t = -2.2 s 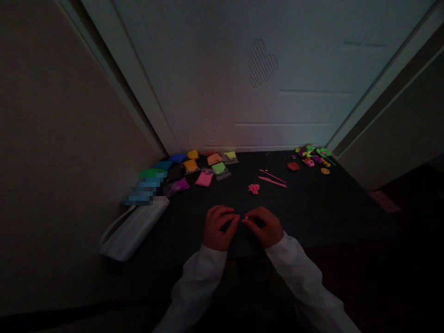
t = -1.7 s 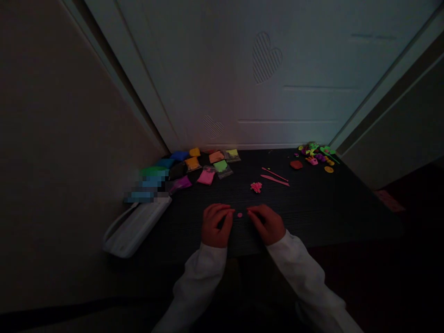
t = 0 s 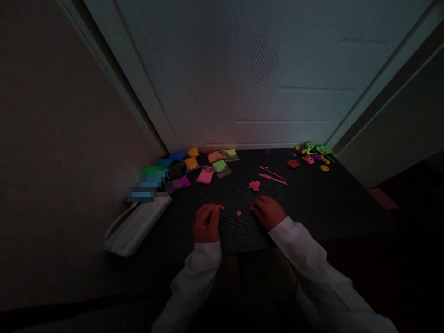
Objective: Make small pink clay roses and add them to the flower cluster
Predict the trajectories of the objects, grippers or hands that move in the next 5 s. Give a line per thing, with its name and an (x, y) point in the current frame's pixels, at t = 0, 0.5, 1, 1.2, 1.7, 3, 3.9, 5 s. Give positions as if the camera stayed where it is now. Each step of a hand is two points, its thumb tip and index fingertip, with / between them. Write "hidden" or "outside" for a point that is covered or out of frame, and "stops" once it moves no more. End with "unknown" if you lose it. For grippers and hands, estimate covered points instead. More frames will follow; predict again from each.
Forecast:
pink plastic clay knife: (273, 179) (273, 179) (273, 179) (273, 179) (273, 179) (274, 179) (260, 209) (257, 208)
left hand: (217, 209)/(220, 207) (219, 210)/(222, 208) (220, 210)/(223, 209) (221, 210)/(224, 209) (221, 210)/(224, 208) (248, 213)/(248, 207) (244, 215)/(248, 206) (245, 213)/(248, 203)
right hand: (250, 209)/(250, 207) (255, 219)/(251, 204) (254, 218)/(252, 204) (254, 218)/(251, 206) (254, 217)/(252, 204) (276, 180)/(277, 182) (264, 217)/(256, 206) (259, 217)/(253, 206)

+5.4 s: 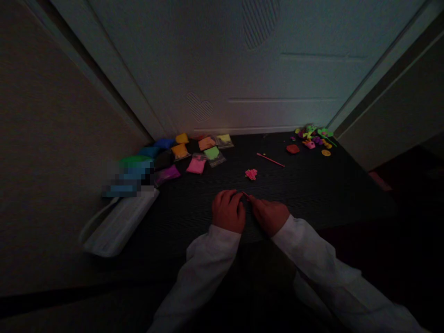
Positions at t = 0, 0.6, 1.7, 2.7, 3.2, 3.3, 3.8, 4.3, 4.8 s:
pink plastic clay knife: (253, 200) (261, 209) (283, 183) (282, 185) (283, 185) (283, 185) (283, 185) (283, 185) (285, 188)
left hand: (241, 204)/(243, 195) (243, 205)/(244, 197) (231, 201)/(229, 192) (222, 202)/(220, 195) (224, 203)/(216, 190) (224, 203)/(215, 190) (224, 203)/(217, 192) (227, 205)/(220, 194) (216, 199)/(208, 192)
right hand: (255, 208)/(250, 197) (267, 221)/(260, 209) (288, 188)/(284, 183) (287, 188)/(284, 184) (288, 189)/(284, 184) (288, 189)/(284, 184) (288, 189)/(285, 185) (283, 192)/(281, 186) (257, 204)/(254, 202)

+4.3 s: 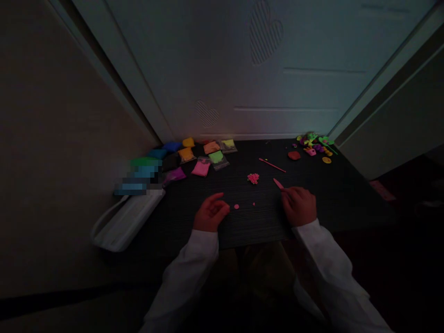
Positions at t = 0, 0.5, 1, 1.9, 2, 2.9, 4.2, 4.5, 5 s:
tiny pink clay petal piece: (254, 203) (254, 204) (255, 196) (259, 192) (257, 192) (261, 189) (257, 192) (253, 192) (252, 194)
left hand: (229, 206)/(222, 196) (218, 200)/(211, 193) (216, 201)/(209, 195) (220, 202)/(215, 197) (221, 202)/(215, 197) (228, 203)/(223, 197) (226, 202)/(223, 197) (227, 203)/(223, 198) (231, 207)/(225, 198)
right hand: (283, 196)/(281, 190) (257, 206)/(255, 205) (256, 197)/(255, 191) (259, 193)/(262, 202) (258, 193)/(260, 200) (262, 190)/(262, 202) (259, 192)/(258, 201) (256, 196)/(253, 193) (254, 198)/(251, 195)

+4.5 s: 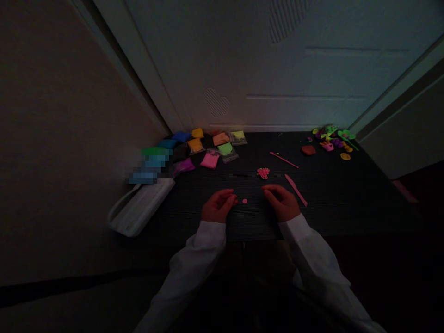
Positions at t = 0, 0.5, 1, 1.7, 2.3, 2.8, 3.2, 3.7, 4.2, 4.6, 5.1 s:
right hand: (267, 192)/(263, 189) (264, 193)/(261, 190) (262, 195)/(261, 193) (264, 193)/(268, 197) (265, 193)/(266, 191) (264, 193)/(265, 192) (265, 192)/(263, 192) (265, 192)/(263, 191) (265, 192)/(263, 191) (264, 192)/(267, 196) (263, 192)/(263, 199)

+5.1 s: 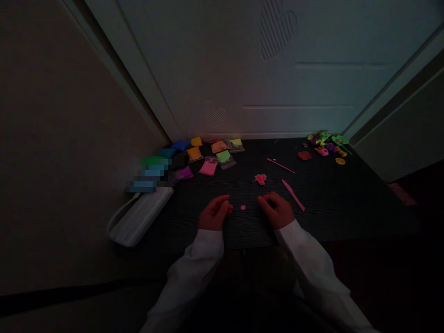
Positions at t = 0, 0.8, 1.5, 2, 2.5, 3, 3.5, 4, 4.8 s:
tiny pink clay petal piece: (259, 198) (253, 205) (253, 207) (253, 207) (253, 208) stops
right hand: (260, 199)/(261, 205) (256, 209)/(255, 204) (259, 216)/(254, 207) (258, 216)/(253, 207) (257, 215)/(254, 208) (260, 213)/(256, 209) (260, 213)/(257, 209) (261, 216)/(255, 210) (260, 218)/(255, 210)

